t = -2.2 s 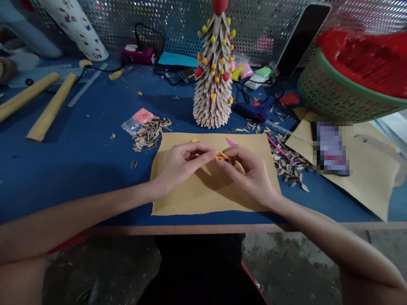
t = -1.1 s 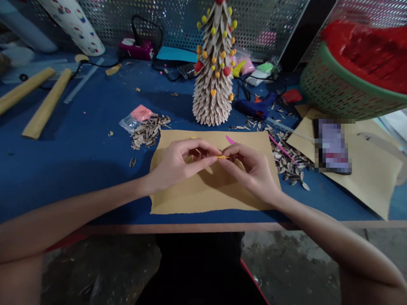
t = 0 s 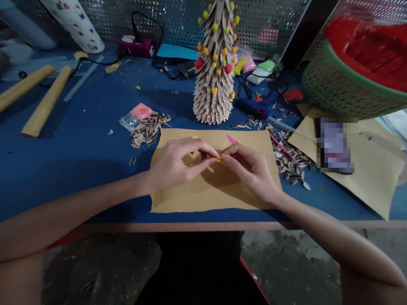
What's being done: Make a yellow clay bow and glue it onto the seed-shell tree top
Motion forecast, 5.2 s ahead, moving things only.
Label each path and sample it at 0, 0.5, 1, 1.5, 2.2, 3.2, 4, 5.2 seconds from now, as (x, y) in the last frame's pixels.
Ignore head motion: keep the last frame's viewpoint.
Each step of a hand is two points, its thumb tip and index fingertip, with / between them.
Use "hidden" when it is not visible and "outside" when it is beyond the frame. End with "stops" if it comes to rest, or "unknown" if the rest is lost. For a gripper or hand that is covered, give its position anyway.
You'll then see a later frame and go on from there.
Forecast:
right hand: (221, 156)/(221, 163) (220, 160)/(223, 163) (219, 161)/(220, 164) (218, 160)/(221, 163) (219, 158)/(224, 158) (221, 157)/(225, 157) (222, 156)/(223, 153) (217, 162)/(219, 157)

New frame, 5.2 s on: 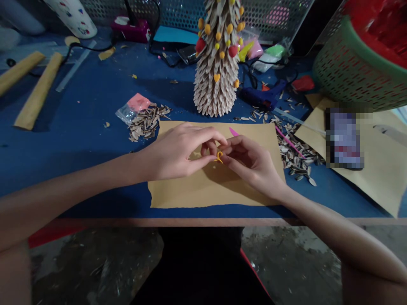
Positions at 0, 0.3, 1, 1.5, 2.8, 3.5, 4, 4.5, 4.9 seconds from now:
thin yellow clay strip bow: (219, 157) (219, 157) (219, 159) (218, 160) (227, 147) (226, 149) (228, 146) (226, 151) (227, 150)
left hand: (214, 156)/(226, 147) (213, 155)/(225, 147) (212, 157)/(228, 147) (212, 155)/(229, 145) (227, 143)/(223, 147) (224, 142)/(223, 149) (227, 146)/(222, 147) (226, 150)/(224, 151) (227, 152)/(223, 154)
right hand: (219, 156)/(221, 152) (219, 157)/(221, 151) (220, 158)/(222, 149) (221, 160)/(221, 151) (233, 143)/(228, 145) (232, 142)/(230, 150) (236, 139)/(230, 148) (231, 150)/(226, 150) (229, 153)/(226, 152)

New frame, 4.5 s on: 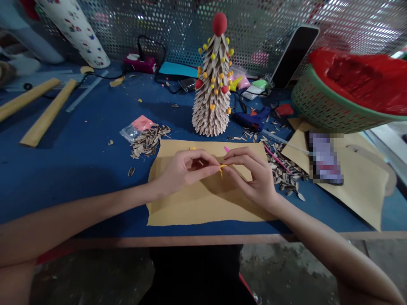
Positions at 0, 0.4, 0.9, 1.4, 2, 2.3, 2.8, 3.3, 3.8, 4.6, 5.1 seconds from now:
left hand: (221, 168)/(219, 169) (222, 170)/(219, 171) (221, 168)/(217, 169) (222, 167)/(219, 170) (219, 159)/(217, 166) (218, 158)/(216, 165) (220, 162)/(216, 165) (219, 161)/(217, 159) (217, 163)/(217, 161) (213, 162)/(218, 165) (212, 161)/(215, 167)

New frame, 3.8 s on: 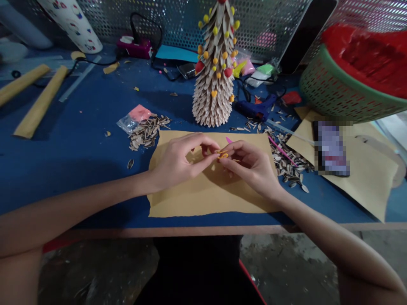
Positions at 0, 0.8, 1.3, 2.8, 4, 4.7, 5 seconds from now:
left hand: (219, 154)/(219, 153) (215, 153)/(221, 156) (214, 152)/(217, 158) (220, 153)/(222, 156) (228, 154)/(215, 164) (224, 158)/(212, 164) (225, 159)/(211, 164)

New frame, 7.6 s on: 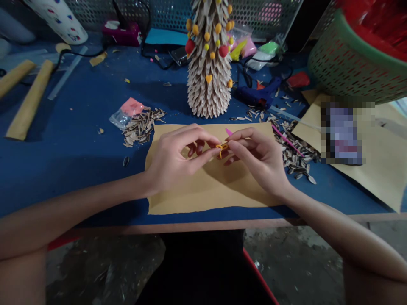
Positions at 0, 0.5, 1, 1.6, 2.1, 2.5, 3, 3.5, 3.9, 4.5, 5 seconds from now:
left hand: (220, 149)/(222, 148) (221, 142)/(217, 149) (221, 142)/(219, 148) (222, 141)/(219, 151) (226, 144)/(217, 151) (229, 144)/(217, 151) (219, 148)/(218, 150) (218, 146)/(218, 151) (219, 143)/(215, 147) (220, 149)/(218, 153) (219, 146)/(215, 151)
right hand: (228, 143)/(229, 143) (223, 146)/(228, 144) (219, 151)/(222, 152) (219, 152)/(224, 154) (219, 154)/(223, 155) (218, 154)/(222, 157) (218, 153)/(222, 156) (217, 154)/(221, 156) (220, 148)/(220, 157) (216, 154)/(220, 157) (213, 157)/(218, 159)

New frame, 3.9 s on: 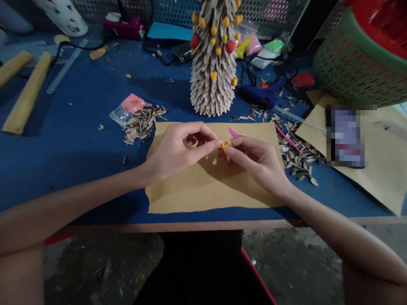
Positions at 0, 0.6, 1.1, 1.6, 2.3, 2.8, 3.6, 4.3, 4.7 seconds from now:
right hand: (224, 147)/(223, 156) (219, 154)/(223, 157) (216, 156)/(220, 158) (215, 157)/(221, 160) (218, 155)/(223, 157) (214, 159)/(221, 155) (217, 153)/(221, 155) stops

